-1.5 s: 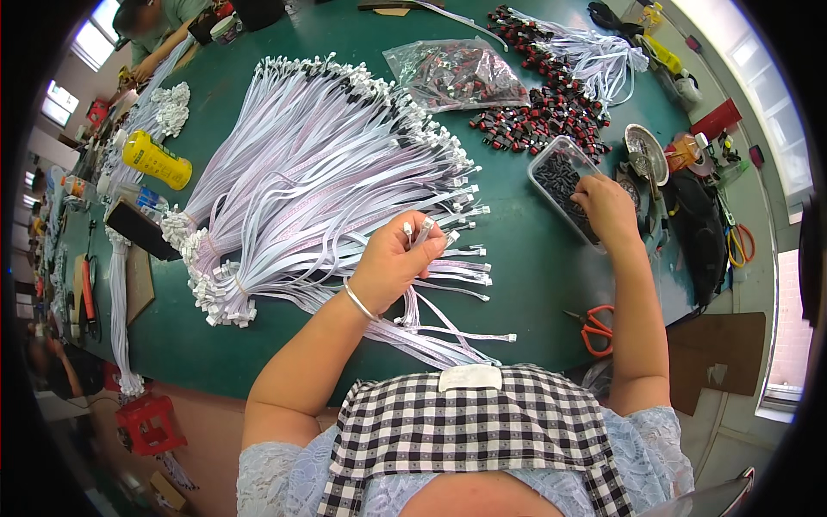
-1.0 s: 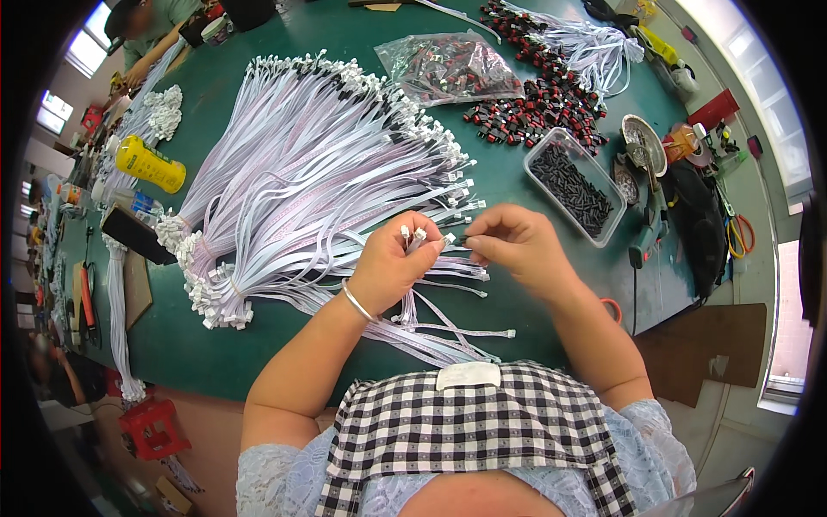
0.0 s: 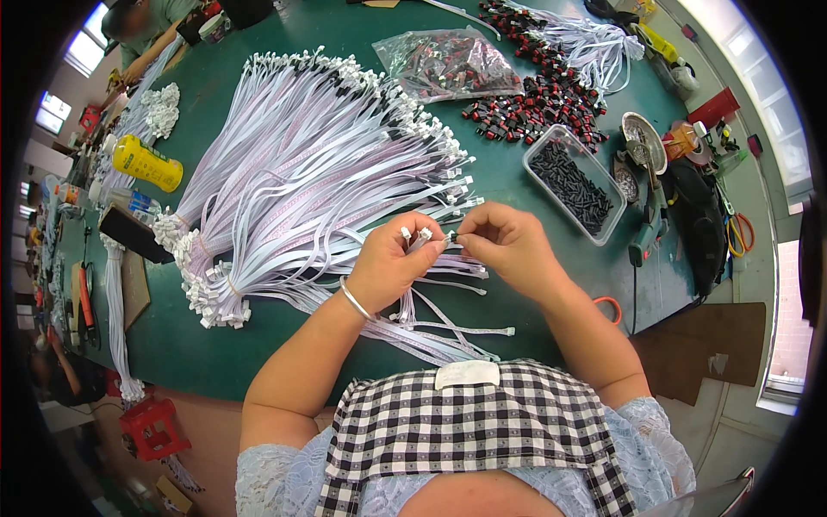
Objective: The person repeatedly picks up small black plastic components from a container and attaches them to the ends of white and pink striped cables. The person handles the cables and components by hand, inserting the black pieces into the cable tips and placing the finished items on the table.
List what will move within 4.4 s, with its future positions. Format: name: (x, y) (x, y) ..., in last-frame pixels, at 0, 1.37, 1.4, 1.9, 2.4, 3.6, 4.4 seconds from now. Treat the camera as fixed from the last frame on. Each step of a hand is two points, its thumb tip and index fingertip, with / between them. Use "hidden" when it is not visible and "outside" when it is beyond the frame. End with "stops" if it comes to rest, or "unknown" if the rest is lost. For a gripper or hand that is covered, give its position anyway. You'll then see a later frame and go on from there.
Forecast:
small bunch of white and pink cables: (417, 239) (431, 239) (433, 241) (419, 245) (417, 258) stops
left hand: (440, 248)/(439, 241) (447, 245)/(447, 235) (450, 248)/(450, 238) (446, 252)/(446, 245) (445, 263)/(444, 256) (453, 265)/(449, 258) (453, 264)/(449, 257)
right hand: (463, 243)/(464, 235) (470, 249)/(468, 237) (472, 250)/(470, 236) (466, 254)/(471, 245) (478, 241)/(477, 243) (571, 185)/(573, 180) (582, 180)/(582, 174)

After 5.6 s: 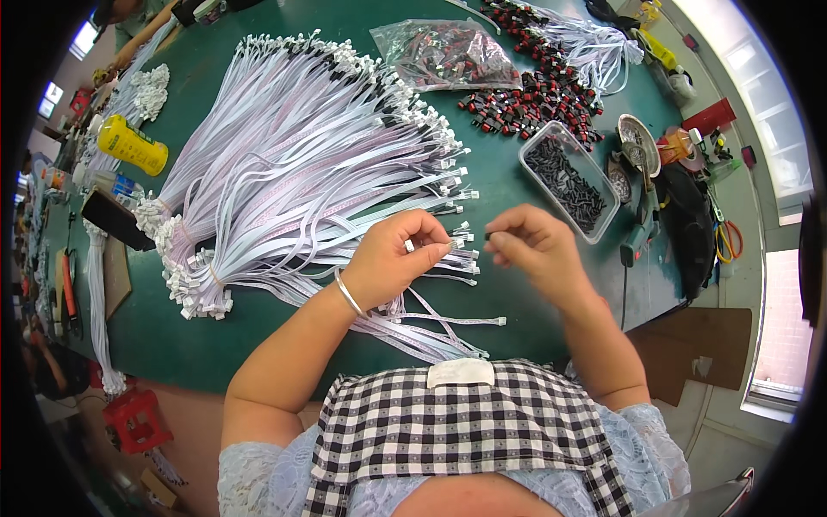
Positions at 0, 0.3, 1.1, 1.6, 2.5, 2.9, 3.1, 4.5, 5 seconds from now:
small bunch of white and pink cables: (410, 246) (409, 245) (409, 246) (408, 245) (432, 257) (430, 256) (425, 248) (443, 238) (431, 235)
small black plastic sleeve: (487, 237) (461, 244) (464, 242) (458, 244) (456, 250) hidden hidden hidden hidden
left hand: (444, 252)/(441, 245) (444, 252)/(441, 247) (446, 254)/(442, 247) (444, 253)/(440, 246) (437, 266)/(448, 232) (433, 268)/(446, 227) (429, 261)/(443, 225) (434, 236)/(432, 232) (428, 239)/(428, 232)
right hand: (494, 237)/(491, 229) (467, 244)/(471, 240) (471, 244)/(473, 238) (465, 248)/(465, 242) (471, 253)/(470, 244) (454, 263)/(452, 255) (459, 253)/(456, 244) (459, 245)/(460, 238) unknown

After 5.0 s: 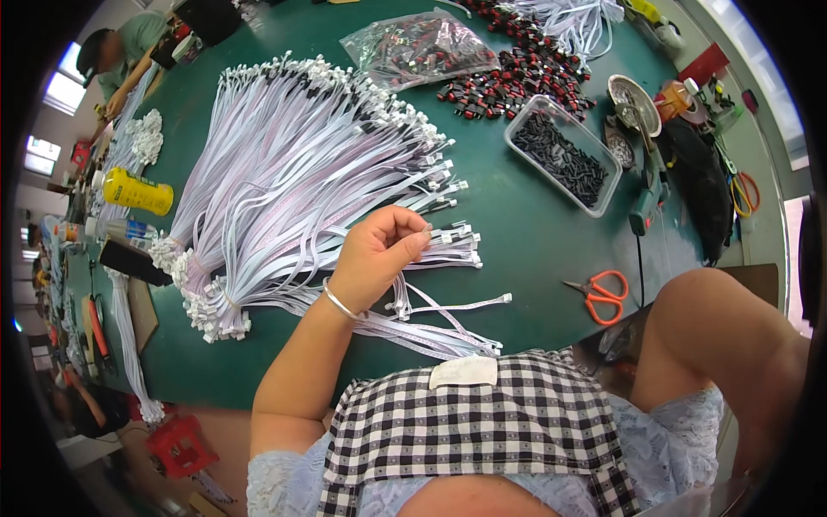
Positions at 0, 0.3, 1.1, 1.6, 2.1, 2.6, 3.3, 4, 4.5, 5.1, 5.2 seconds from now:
small bunch of white and pink cables: (428, 234) (432, 235) (439, 246) (443, 247) (447, 245) (446, 247) (445, 247) (446, 248) (446, 252) (435, 247) (434, 239)
small black plastic sleeve: hidden hidden hidden hidden (522, 216) (456, 242) (449, 244) stops
left hand: (424, 238)/(424, 231) (427, 241)/(426, 231) (436, 250)/(443, 224) (437, 252)/(434, 245) (439, 253)/(440, 243) (441, 255)/(437, 248) (440, 257)/(438, 250) (439, 259)/(437, 251) (441, 262)/(440, 251) (426, 262)/(432, 238) (427, 258)/(432, 230)

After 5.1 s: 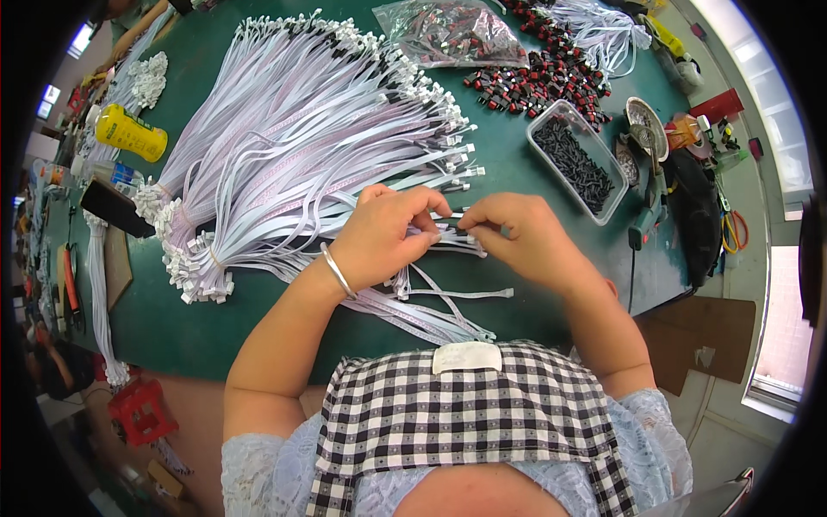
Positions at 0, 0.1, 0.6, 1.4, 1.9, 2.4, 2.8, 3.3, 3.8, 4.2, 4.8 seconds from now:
small bunch of white and pink cables: (442, 226) (443, 218) (428, 213) (437, 213) hidden hidden hidden hidden hidden hidden hidden
bunch of striped cables with white connectors: (401, 283) (401, 283) (401, 283) (401, 283) (418, 272) (435, 246) (399, 241) (429, 289) (426, 295) (425, 289) (424, 286)
bunch of cables with black sleeves: (455, 242) (455, 242) (455, 242) (455, 242) (455, 242) (455, 242) (455, 242) (455, 242) (447, 228) (446, 217) (440, 217)
small black plastic sleeve: (460, 230) (458, 228) (441, 214) hidden hidden hidden hidden hidden hidden hidden hidden
left hand: (430, 241)/(440, 217) (432, 237)/(441, 209) (432, 218)/(430, 183) (386, 250)/(412, 247) (384, 254)/(416, 241) (401, 241)/(421, 221) (420, 229)/(412, 212) (437, 268)/(443, 252) (434, 281)/(434, 271) (432, 273)/(427, 261) (428, 270)/(427, 259)
right hand: (477, 230)/(469, 225) (476, 230)/(469, 225) (453, 209)/(447, 203) (473, 212)/(467, 204) (455, 291)/(452, 278) (436, 325)/(431, 294) (441, 347)/(426, 324) (485, 262)/(493, 255) (476, 248)/(478, 234) (477, 213)/(479, 206) (477, 233)/(477, 209)

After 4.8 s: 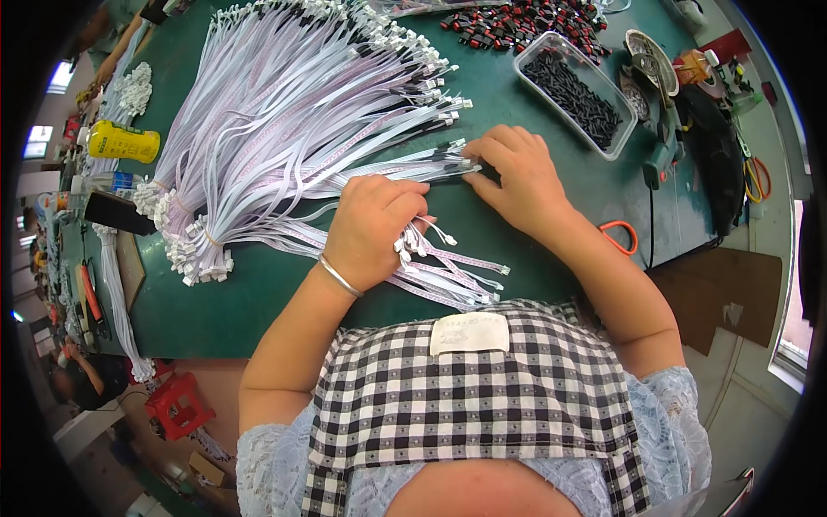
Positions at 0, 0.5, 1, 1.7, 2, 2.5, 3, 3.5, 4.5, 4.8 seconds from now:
bunch of striped cables with white connectors: (413, 238) (413, 236) (411, 218) (438, 221) (431, 211) (421, 210) (425, 222) (402, 207) (385, 190) (386, 193)
bunch of cables with black sleeves: (429, 164) (426, 140) (424, 120) stops
left hand: (423, 222)/(419, 210) (422, 217)/(418, 205) (418, 203)/(414, 186) (428, 213)/(443, 195) (429, 206)/(439, 192) (422, 205)/(429, 192) (421, 214)/(440, 197) (422, 205)/(419, 198) (417, 190)/(417, 182) (418, 191)/(419, 185)
right hand: (474, 179)/(471, 153) (462, 139)/(462, 129) (475, 180)/(480, 162) (496, 183)/(491, 163) (564, 87)/(560, 70) (573, 101)/(577, 95) (561, 136)/(554, 128) (504, 199)/(486, 190) (449, 181)/(442, 172) (452, 173)/(444, 162)

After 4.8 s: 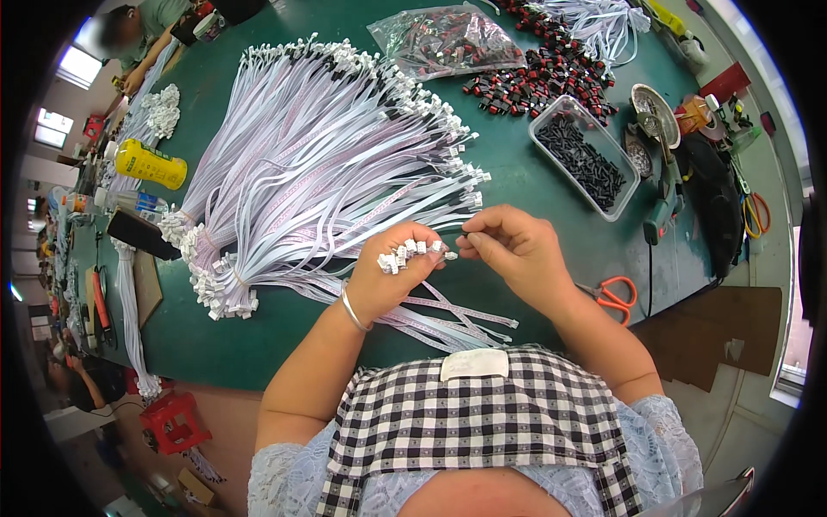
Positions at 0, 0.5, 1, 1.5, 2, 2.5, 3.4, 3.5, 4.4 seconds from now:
small black plastic sleeve: (464, 237) (462, 239) (457, 242) (454, 246) (454, 251) (455, 254) (457, 251) (457, 251) (459, 259)
right hand: (470, 238)/(463, 227) (470, 238)/(465, 228) (463, 241)/(457, 232) (459, 249)/(458, 239) (464, 252)/(459, 245) stops

